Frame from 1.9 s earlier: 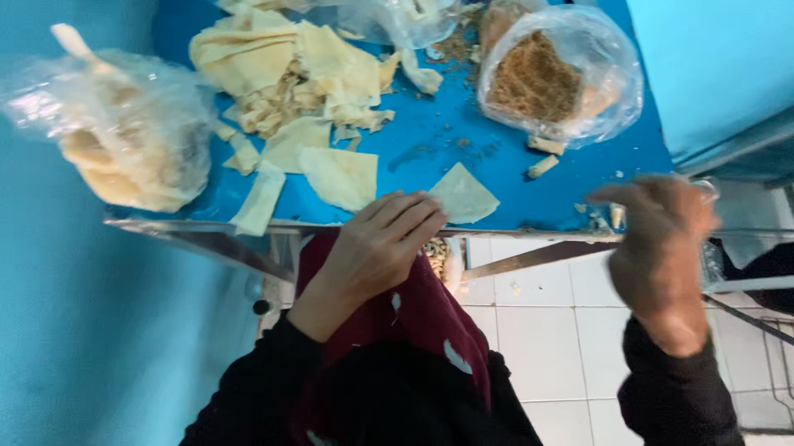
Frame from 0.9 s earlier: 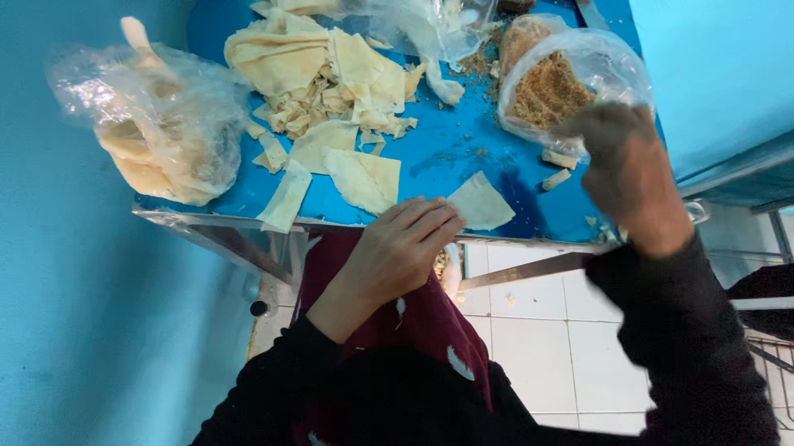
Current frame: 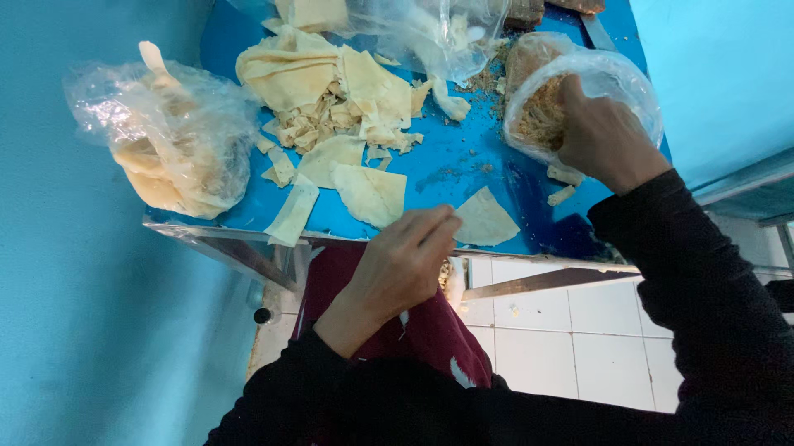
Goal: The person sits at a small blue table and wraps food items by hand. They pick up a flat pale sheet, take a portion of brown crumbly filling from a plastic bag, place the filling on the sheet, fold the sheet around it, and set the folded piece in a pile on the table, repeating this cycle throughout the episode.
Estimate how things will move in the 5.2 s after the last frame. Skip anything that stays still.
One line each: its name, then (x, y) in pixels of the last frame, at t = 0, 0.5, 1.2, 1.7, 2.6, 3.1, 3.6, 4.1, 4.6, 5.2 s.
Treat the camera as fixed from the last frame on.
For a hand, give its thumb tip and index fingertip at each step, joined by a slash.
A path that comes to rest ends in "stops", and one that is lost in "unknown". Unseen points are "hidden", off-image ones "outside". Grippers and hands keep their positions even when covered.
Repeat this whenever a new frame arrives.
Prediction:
small pale pastry wrapper: (485, 219) (485, 219) (508, 252) (510, 242) (522, 224) (524, 243) (530, 247) (529, 232) (584, 215) (599, 207)
small stack of pale pastry wrappers: (371, 195) (371, 195) (371, 195) (371, 195) (371, 195) (371, 195) (371, 195) (371, 195) (403, 214) (416, 214)
left hand: (448, 245)/(453, 224) (463, 250)/(450, 240) (488, 258)/(474, 256) (492, 267)/(501, 255) (498, 241)/(500, 234) (500, 242)/(505, 229) (504, 271)/(506, 259) (507, 230)/(484, 178) (410, 217)/(406, 209) (409, 246)/(407, 225)
right hand: (567, 135)/(569, 97) (495, 225)/(507, 187) (552, 257)/(543, 228) (542, 258)/(545, 216) (533, 248)/(540, 208) (534, 248)/(539, 210) (548, 261)/(563, 225) (571, 263)/(560, 197) (585, 238)/(581, 208) (484, 225)/(507, 183)

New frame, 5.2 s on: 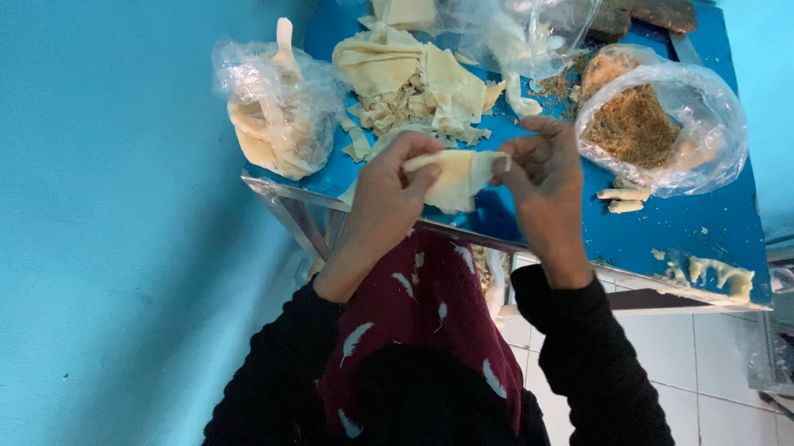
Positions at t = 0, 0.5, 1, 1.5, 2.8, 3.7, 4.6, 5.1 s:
small stack of pale pastry wrappers: (452, 177) (410, 158) (489, 166) (497, 163) (431, 135) stops
small pale pastry wrapper: hidden hidden hidden hidden (535, 179) (570, 159) (537, 190) (537, 190)
left hand: (435, 170)/(437, 152) (397, 152)/(395, 133) (483, 173)/(481, 145) (489, 136)/(495, 124) (544, 128)/(552, 128) (565, 122)/(561, 127) (536, 185)/(554, 161) (546, 197)/(565, 155)
right hand: (503, 162)/(527, 125) (455, 150)/(466, 87) (513, 171)/(524, 133) (530, 146)/(550, 116) (574, 144)/(592, 81) (617, 128)/(623, 77) outside/(763, 251) outside/(773, 266)

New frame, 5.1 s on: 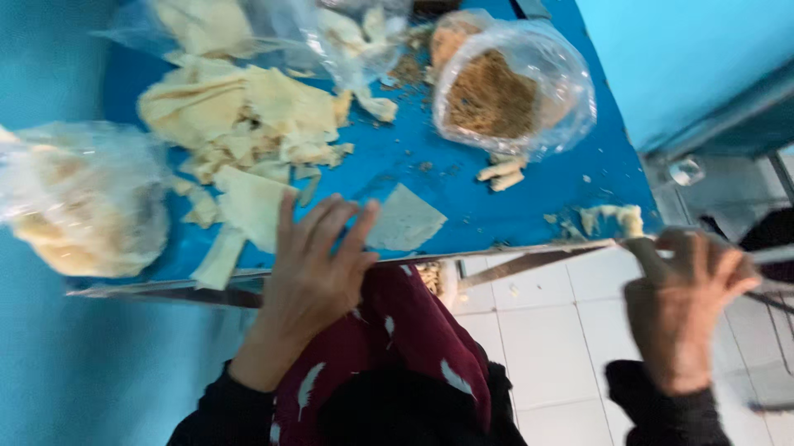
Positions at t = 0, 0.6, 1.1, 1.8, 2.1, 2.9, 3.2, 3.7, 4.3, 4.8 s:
small pale pastry wrapper: (404, 219) (404, 219) (404, 219) (404, 219) (404, 219) (404, 219) (404, 219) (419, 222) stops
left hand: (375, 252)/(371, 206) (346, 266)/(354, 237) (339, 260)/(345, 233) (348, 253)/(354, 226) (345, 246)/(349, 223) (353, 240)/(337, 236) (356, 243)/(340, 241) (384, 242)/(371, 241) (404, 266)/(409, 245) (409, 249)/(410, 240)
right hand: (657, 280)/(621, 247) (415, 199)/(355, 185) (451, 206)/(401, 206) (477, 88)/(456, 57) (474, 111)/(458, 71) (382, 231)/(376, 197) (445, 237)/(401, 209) (452, 231)/(427, 192) (449, 243)/(430, 202) (439, 266)/(427, 212)

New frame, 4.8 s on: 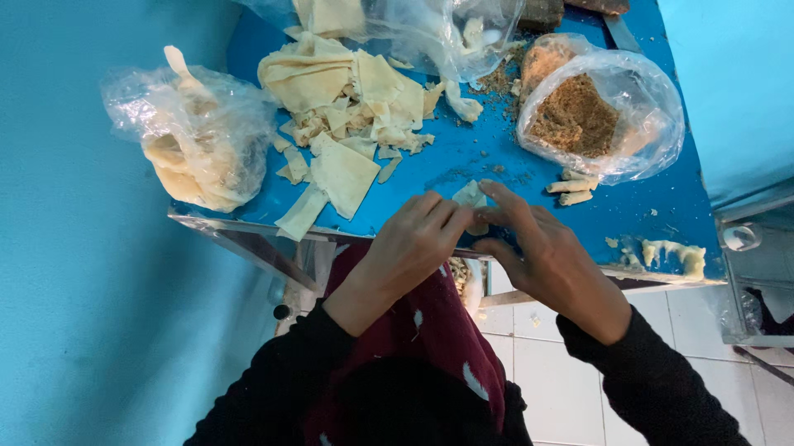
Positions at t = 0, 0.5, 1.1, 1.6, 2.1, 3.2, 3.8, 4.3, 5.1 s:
small stack of pale pastry wrappers: (344, 175) (344, 175) (344, 175) (344, 175) (344, 175) (365, 163) (448, 195) (394, 173) (393, 168)
small pale pastry wrapper: (473, 206) (474, 195) (475, 209) (481, 204) (484, 211) hidden (575, 170) stops
left hand: (457, 227)/(460, 217) (461, 225)/(467, 213) (467, 206)/(462, 202) (462, 218)/(467, 212) (466, 238)/(465, 217) (374, 145)/(364, 140) (430, 179)/(428, 171) (370, 167)/(369, 147) (446, 232)/(455, 210)
right hand: (485, 246)/(488, 188) (487, 206)/(486, 160) (485, 211)/(478, 157) (500, 216)/(500, 170) (524, 234)/(516, 197) (534, 193)/(549, 143) (451, 204)/(472, 133) (429, 174)/(432, 118) (699, 268)/(662, 228)

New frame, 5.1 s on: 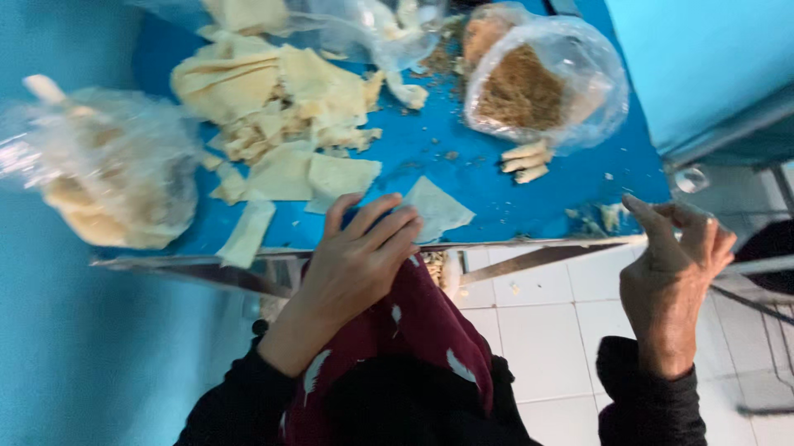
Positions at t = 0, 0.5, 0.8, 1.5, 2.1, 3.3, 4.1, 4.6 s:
small pale pastry wrapper: (434, 209) (434, 209) (434, 209) (434, 209) (434, 209) (434, 209) (434, 209) (455, 215)
left hand: (411, 249)/(417, 226) (434, 253)/(443, 228) (422, 253)/(446, 227) (397, 258)/(412, 230) (392, 257)/(410, 234) (398, 237)/(380, 206) (409, 240)/(396, 236) (420, 243)/(421, 233)
right hand: (661, 245)/(623, 212) (699, 251)/(648, 214) (692, 242)/(647, 234) (468, 197)/(434, 172) (515, 106)/(510, 87) (516, 109)/(531, 68) (483, 224)/(466, 193) (502, 234)/(487, 181)

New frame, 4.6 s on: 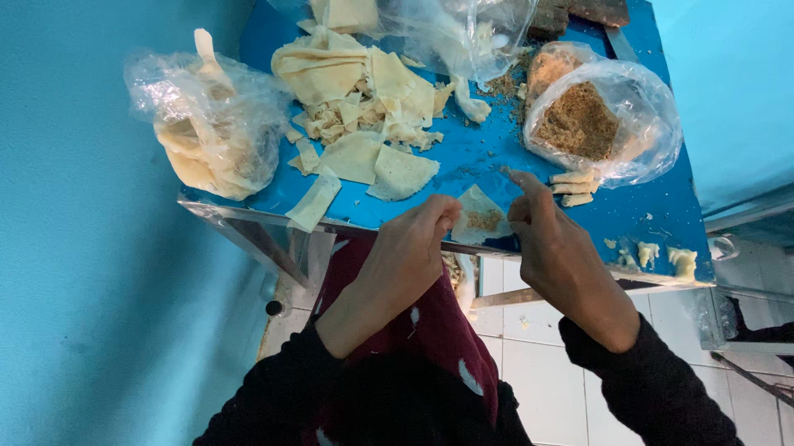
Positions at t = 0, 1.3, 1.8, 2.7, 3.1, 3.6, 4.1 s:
small pale pastry wrapper: (479, 217) (482, 212) (478, 208) (482, 206) (486, 207) (486, 212) (476, 195)
left hand: (448, 220)/(452, 211) (466, 232)/(474, 226) (469, 240)/(478, 227) (478, 217)/(477, 212) (477, 210)/(483, 202) (477, 215)/(479, 206) (500, 212)/(480, 162)
right hand: (522, 228)/(517, 175) (497, 254)/(494, 200) (499, 221)/(492, 167) (514, 225)/(512, 184) (516, 212)/(513, 161) (515, 211)/(514, 167) (531, 227)/(504, 169)

